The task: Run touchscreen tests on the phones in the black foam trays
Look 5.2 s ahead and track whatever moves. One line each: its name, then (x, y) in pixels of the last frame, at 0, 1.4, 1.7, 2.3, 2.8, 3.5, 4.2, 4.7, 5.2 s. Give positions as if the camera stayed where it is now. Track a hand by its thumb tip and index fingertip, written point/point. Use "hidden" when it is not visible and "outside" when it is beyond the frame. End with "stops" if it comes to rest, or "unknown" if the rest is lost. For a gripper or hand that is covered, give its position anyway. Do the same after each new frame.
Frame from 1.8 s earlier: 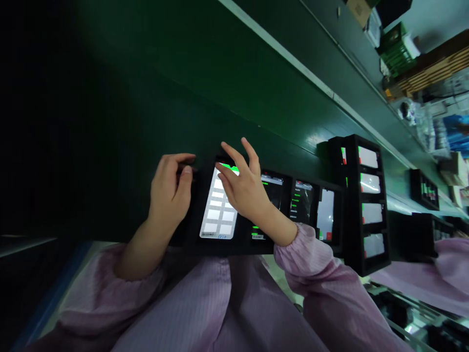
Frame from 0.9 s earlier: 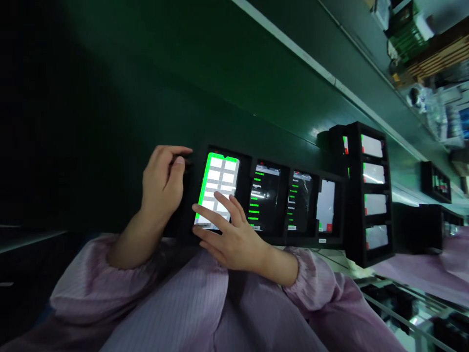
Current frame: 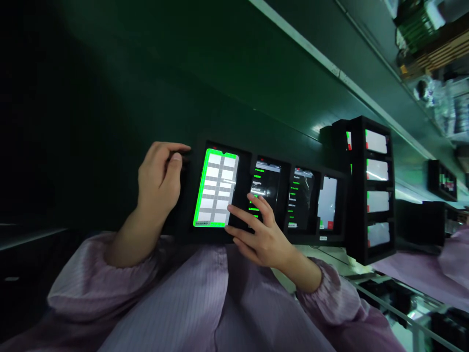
right hand: (234, 236)/(225, 229) (241, 167)/(231, 158) (230, 165)/(222, 159) (224, 210)/(212, 198) (224, 235)/(213, 226) (212, 220)/(202, 214) (235, 208)/(227, 201) (218, 198)/(211, 192) (215, 185)/(208, 182)

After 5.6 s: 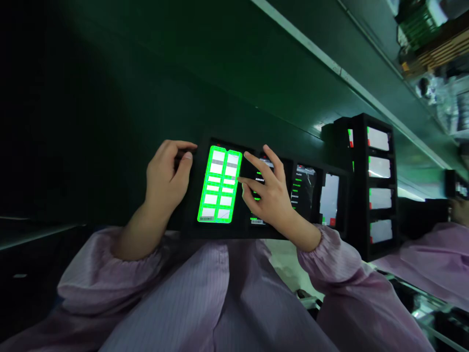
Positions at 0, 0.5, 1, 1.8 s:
black foam tray with four phones: (269, 193) (269, 193) (273, 195) (279, 197)
left hand: (188, 153)/(196, 149) (187, 151)/(195, 150) (189, 154)/(196, 150) (207, 190)/(193, 150)
right hand: (243, 184)/(236, 184) (222, 168)/(216, 169) (339, 175)/(335, 163) (294, 221)/(285, 225)

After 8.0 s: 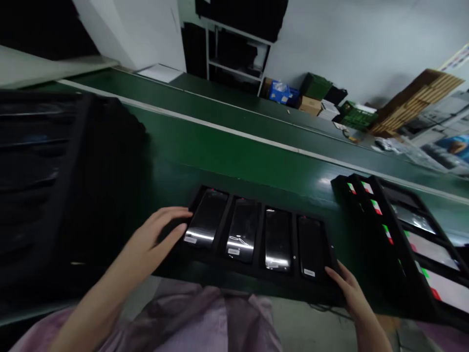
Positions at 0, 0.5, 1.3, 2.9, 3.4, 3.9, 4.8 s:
black foam tray with four phones: (260, 237) (266, 227) (266, 227) (266, 227) (251, 225) (238, 238) (245, 229)
left hand: (190, 224)/(193, 215) (219, 226)/(210, 200) (219, 216)/(212, 192) unknown
right hand: (326, 263)/(324, 256) (247, 245)/(254, 232) (250, 226)/(254, 224) (304, 244)/(307, 243) (307, 248)/(308, 244) unknown

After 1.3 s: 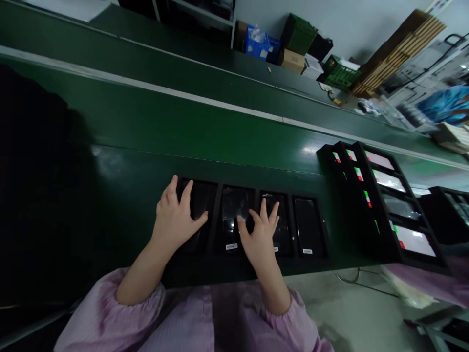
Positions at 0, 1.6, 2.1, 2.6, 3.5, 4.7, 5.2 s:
black foam tray with four phones: (253, 223) (253, 223) (237, 224) (225, 241) (232, 224) stops
right hand: (238, 214)/(243, 209) (296, 222)/(299, 219) (300, 226)/(299, 220) unknown

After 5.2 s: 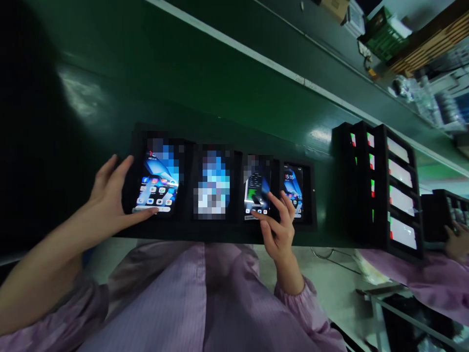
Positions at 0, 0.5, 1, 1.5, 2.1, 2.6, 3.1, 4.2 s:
left hand: (164, 206)/(126, 158) (164, 201)/(123, 154) (149, 184)/(122, 152) (168, 180)/(123, 143) (171, 185)/(121, 146) (149, 171)/(131, 147) (151, 171)/(130, 151) (145, 172)/(124, 151)
right hand: (264, 218)/(249, 212) (214, 223)/(208, 219) (226, 207)/(215, 199) (220, 199)/(218, 189) (220, 199)/(221, 183) (205, 204)/(210, 183) (275, 208)/(266, 201) (256, 204)/(255, 188)

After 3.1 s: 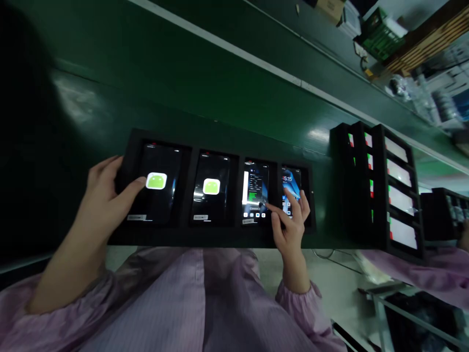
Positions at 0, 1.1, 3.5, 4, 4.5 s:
right hand: (273, 211)/(263, 204) (253, 207)/(251, 191) (294, 210)/(285, 202) (295, 208)/(290, 197) (290, 208)/(279, 198)

